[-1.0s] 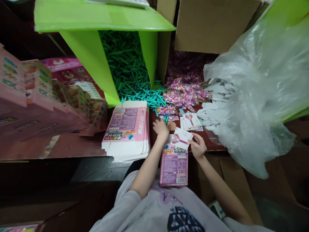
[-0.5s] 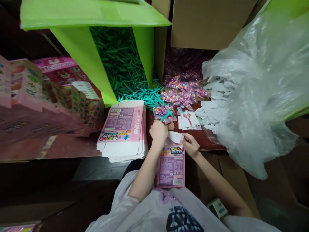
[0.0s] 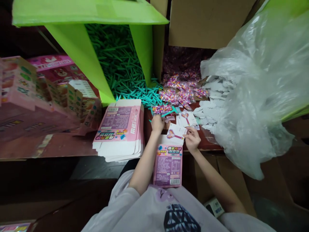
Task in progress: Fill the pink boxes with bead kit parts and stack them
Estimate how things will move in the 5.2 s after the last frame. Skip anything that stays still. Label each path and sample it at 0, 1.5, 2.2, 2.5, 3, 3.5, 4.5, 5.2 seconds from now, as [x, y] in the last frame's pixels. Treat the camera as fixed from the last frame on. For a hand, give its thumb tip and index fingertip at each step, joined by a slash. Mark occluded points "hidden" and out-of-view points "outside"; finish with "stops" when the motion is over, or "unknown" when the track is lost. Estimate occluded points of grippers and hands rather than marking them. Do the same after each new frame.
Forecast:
pink bead kit box: [168, 164] [170, 170] [168, 175] [167, 176] [168, 172] [168, 172] [170, 176] [167, 173]
bag of colorful beads: [162, 110] [166, 133] [166, 141] hidden hidden hidden hidden hidden
white wand pegboard: hidden hidden [189, 132] [180, 138] [167, 132] [164, 129] [177, 152] [171, 156]
teal T-shaped tool: [169, 112] [175, 138] [171, 149] [171, 149] [171, 149] [171, 149] hidden hidden
left hand: [164, 119]/[162, 119] [164, 141]/[163, 141] [166, 144]/[165, 134] [167, 145]/[166, 148] [161, 135]/[160, 133] [159, 131]/[161, 133] [170, 153]/[171, 155] [163, 153]/[168, 155]
right hand: [183, 136]/[180, 138] [178, 137]/[176, 137] [212, 127]/[199, 126] [201, 130]/[190, 124] [179, 142]/[177, 136] [187, 140]/[186, 137] [180, 151]/[182, 147] [185, 168]/[183, 151]

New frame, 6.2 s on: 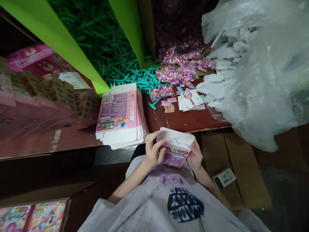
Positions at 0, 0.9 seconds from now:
left hand: [167, 148]/[170, 137] [166, 133]/[169, 130]
right hand: [191, 142]/[185, 134] [184, 136]/[185, 134]

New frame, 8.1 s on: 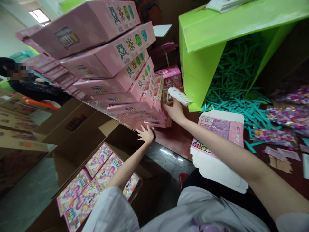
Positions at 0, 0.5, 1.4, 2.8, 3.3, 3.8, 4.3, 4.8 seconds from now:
pink bead kit box: [219, 139] [219, 139] [219, 139] outside outside outside outside outside
stack of pink boxes: [126, 77] [124, 80] [162, 104] stops
left hand: [147, 126]/[141, 126] [147, 126]/[142, 126] [146, 126]/[142, 126] outside [304, 214]/[291, 201] outside/[304, 195] [306, 210]/[292, 210] unknown
right hand: [163, 103]/[167, 99] [159, 101]/[153, 97] [132, 68]/[103, 30] outside outside outside outside outside

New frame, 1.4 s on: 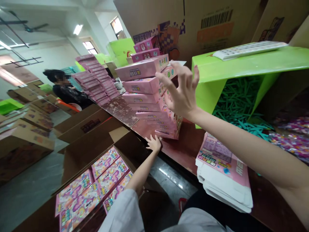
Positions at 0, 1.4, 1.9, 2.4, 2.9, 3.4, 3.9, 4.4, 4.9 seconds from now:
pink bead kit box: [224, 161] outside outside outside outside outside outside outside outside
teal T-shaped tool: [260, 165] [260, 165] [260, 165] [260, 165] [260, 165] [260, 165] [260, 165] [260, 165] [284, 179]
left hand: [156, 134]/[152, 134] outside outside/[302, 229] outside outside unknown
right hand: [166, 89]/[158, 71] outside outside outside outside outside outside outside outside

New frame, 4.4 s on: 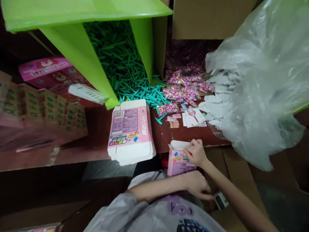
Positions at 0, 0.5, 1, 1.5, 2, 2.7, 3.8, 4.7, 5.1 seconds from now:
pink bead kit box: [182, 161] [186, 159] [184, 162] [185, 159] [184, 163] [189, 164] [187, 168] [193, 170] [193, 174]
bag of colorful beads: hidden hidden hidden [199, 87] [194, 90] [172, 134] hidden hidden hidden
white wand pegboard: hidden hidden [211, 108] [206, 104] [201, 88] [199, 134] [189, 142] hidden hidden
teal T-shaped tool: [160, 119] [171, 121] [168, 124] [189, 138] [171, 141] hidden hidden hidden hidden
left hand: [211, 198]/[202, 190] [161, 122]/[159, 117] [173, 120]/[174, 116] [187, 138]/[194, 134] [190, 142]/[188, 138] [172, 128]/[162, 126] [184, 147]/[182, 147] [178, 151]/[182, 154] [176, 153]/[179, 151]
right hand: [184, 149]/[186, 152] [184, 141]/[190, 145] [200, 128]/[197, 127] [201, 107]/[201, 100] [197, 87]/[199, 88] [202, 125]/[199, 128] [184, 144]/[184, 138] [198, 149]/[194, 143] [197, 155]/[195, 155]

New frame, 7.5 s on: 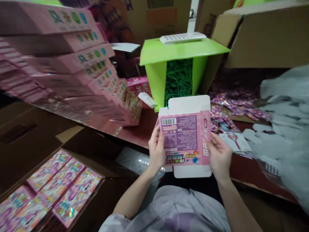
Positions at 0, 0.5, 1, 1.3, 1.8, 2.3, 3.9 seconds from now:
pink bead kit box: [185, 138] [208, 163] [220, 202] [219, 200] [220, 203] [217, 207] [220, 184]
wand picture card: [236, 142] [236, 142] [236, 142] [236, 142] [236, 142] [236, 142] [226, 163]
left hand: [164, 130]/[164, 122] [192, 144]/[196, 148] [211, 167]/[212, 172] [213, 163]/[213, 167] [217, 168]/[213, 167] [211, 177]/[210, 188] unknown
right hand: [204, 139]/[204, 133] [218, 175]/[219, 165] [241, 179]/[238, 185] [238, 173]/[234, 177] [232, 175]/[232, 179] [231, 203]/[231, 200] [235, 157]/[232, 158]

